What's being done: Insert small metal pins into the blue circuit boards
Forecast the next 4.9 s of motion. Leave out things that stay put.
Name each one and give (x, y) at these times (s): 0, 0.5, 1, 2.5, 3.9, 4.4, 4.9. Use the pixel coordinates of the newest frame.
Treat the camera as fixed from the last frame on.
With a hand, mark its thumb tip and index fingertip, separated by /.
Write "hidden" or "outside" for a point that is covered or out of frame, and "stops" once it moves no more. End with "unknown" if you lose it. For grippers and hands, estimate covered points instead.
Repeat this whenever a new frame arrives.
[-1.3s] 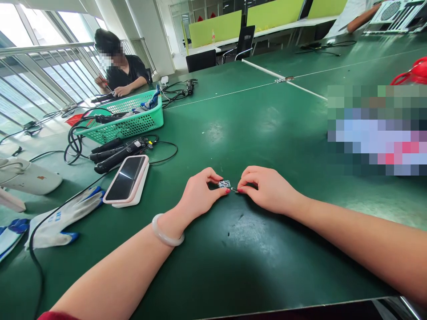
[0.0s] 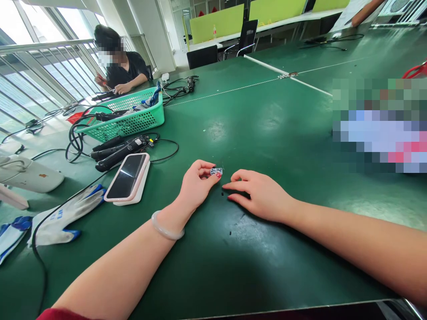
small blue circuit board: (216, 172) (222, 176) (227, 181) (231, 184) (228, 182) (199, 176) (177, 171)
left hand: (223, 175)/(215, 169) (228, 181)/(222, 173) (236, 189)/(227, 182) (238, 193)/(230, 183) (237, 187)/(238, 173) (200, 174)/(208, 164) (177, 172)/(177, 168)
right hand: (230, 194)/(225, 191) (234, 183)/(228, 185) (236, 183)/(232, 183) (248, 182)/(248, 188) (232, 189)/(236, 188) (236, 181)/(239, 181) (242, 180)/(243, 184)

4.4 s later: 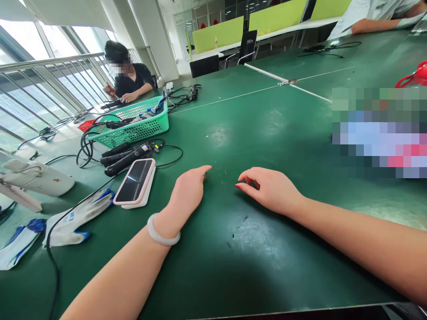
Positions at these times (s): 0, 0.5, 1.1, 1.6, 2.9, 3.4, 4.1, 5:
small blue circuit board: (203, 180) (182, 175) (222, 177) (224, 180) (230, 182) (231, 183) stops
left hand: (204, 178)/(212, 169) (182, 176)/(182, 173) (221, 178)/(226, 169) (226, 180)/(232, 178) (238, 188)/(236, 172) (236, 189)/(238, 175) (234, 189)/(239, 175) (238, 190)/(240, 176)
right hand: (238, 185)/(241, 186) (244, 184)/(245, 188) (237, 194)/(236, 191) (237, 194)/(234, 195) (242, 184)/(240, 188) stops

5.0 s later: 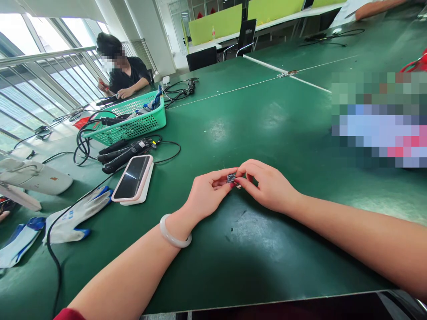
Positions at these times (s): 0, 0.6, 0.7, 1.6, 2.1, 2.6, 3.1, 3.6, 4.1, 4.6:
small blue circuit board: (231, 179) (230, 181) (228, 180) (219, 175) (223, 177) (223, 176) (223, 178) (225, 182) stops
left hand: (235, 184)/(238, 171) (234, 190)/(237, 172) (231, 188)/(234, 172) (223, 177)/(226, 171) (226, 182)/(231, 174) (227, 180)/(230, 172) (228, 183)/(228, 172) (228, 187)/(231, 176) (234, 190)/(233, 180) (228, 189)/(230, 181)
right hand: (238, 180)/(238, 181) (237, 181)/(237, 183) (239, 180)/(239, 182) (240, 183)/(240, 188) (239, 185)/(240, 189) (241, 181)/(241, 184) (241, 185)/(242, 190) (241, 182)/(242, 188) (234, 183)/(235, 186) (238, 192)/(239, 196)

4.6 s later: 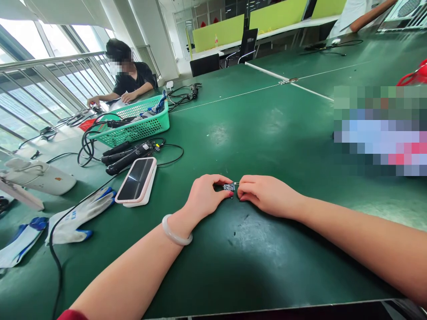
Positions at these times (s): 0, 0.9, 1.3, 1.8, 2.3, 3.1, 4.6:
left hand: (231, 193)/(233, 185) (242, 201)/(235, 192) (228, 188)/(226, 182) (235, 192)/(230, 184) (238, 195)/(232, 185) (240, 195)/(234, 184) (238, 198)/(233, 188)
right hand: (241, 196)/(242, 200) (238, 189)/(238, 193) (236, 198)/(235, 199) (241, 186)/(239, 189) (247, 178)/(240, 176) (243, 185)/(238, 187) (242, 185)/(239, 190)

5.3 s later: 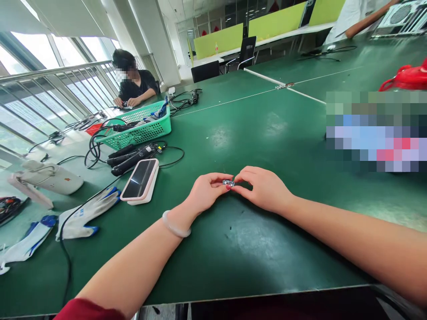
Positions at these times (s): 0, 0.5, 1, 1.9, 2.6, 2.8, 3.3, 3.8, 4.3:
left hand: (232, 187)/(233, 178) (203, 175)/(207, 167) (177, 173)/(179, 170) (228, 178)/(235, 172) (225, 184)/(231, 174) (226, 184)/(231, 172) (231, 185)/(236, 174) (232, 188)/(237, 174) (230, 187)/(233, 175)
right hand: (232, 187)/(235, 185) (234, 184)/(237, 183) (245, 176)/(243, 178) (235, 188)/(229, 180) (237, 189)/(234, 188) (238, 183)/(236, 183) stops

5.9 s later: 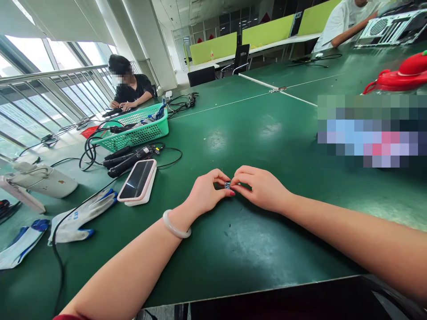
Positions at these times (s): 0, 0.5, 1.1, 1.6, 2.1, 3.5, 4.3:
small blue circuit board: (228, 186) (219, 179) (223, 183) (226, 185) (218, 180) (225, 183) (222, 176)
left hand: (235, 193)/(229, 183) (223, 185)/(216, 178) (228, 189)/(220, 182) (234, 192)/(223, 185) (223, 183)/(215, 178) (232, 189)/(221, 185) (229, 182)/(217, 178)
right hand: (234, 186)/(233, 189) (230, 190)/(226, 189) (233, 185)/(233, 189) (234, 185)/(229, 186) (229, 193)/(224, 191) (234, 182)/(229, 184) (236, 185)/(234, 184)

